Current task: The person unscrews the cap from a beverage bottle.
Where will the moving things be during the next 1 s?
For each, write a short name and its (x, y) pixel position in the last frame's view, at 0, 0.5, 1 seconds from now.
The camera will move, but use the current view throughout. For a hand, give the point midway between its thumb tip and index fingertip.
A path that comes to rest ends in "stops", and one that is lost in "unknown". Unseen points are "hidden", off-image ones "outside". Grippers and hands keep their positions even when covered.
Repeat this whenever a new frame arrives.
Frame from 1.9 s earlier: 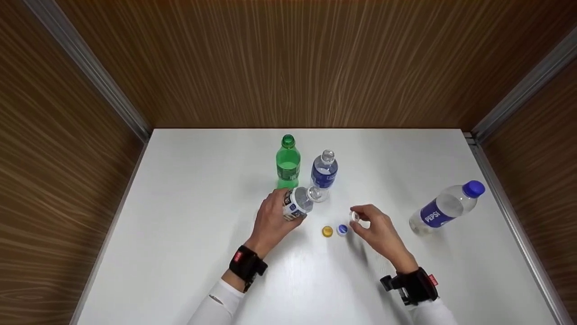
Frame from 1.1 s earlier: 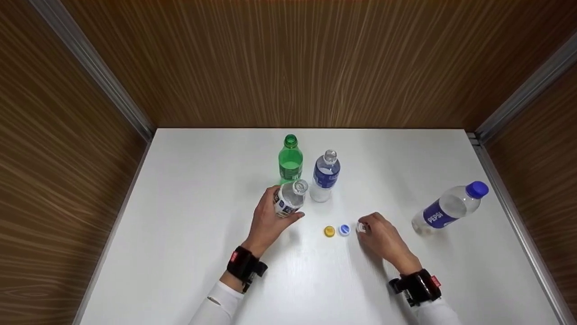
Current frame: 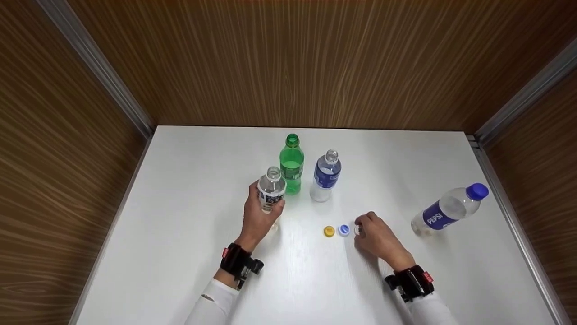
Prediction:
clear bottle with black-and-white label: (271, 196) (257, 175) (255, 170)
left hand: (280, 188) (262, 167) (259, 162)
right hand: (363, 228) (360, 218) (362, 214)

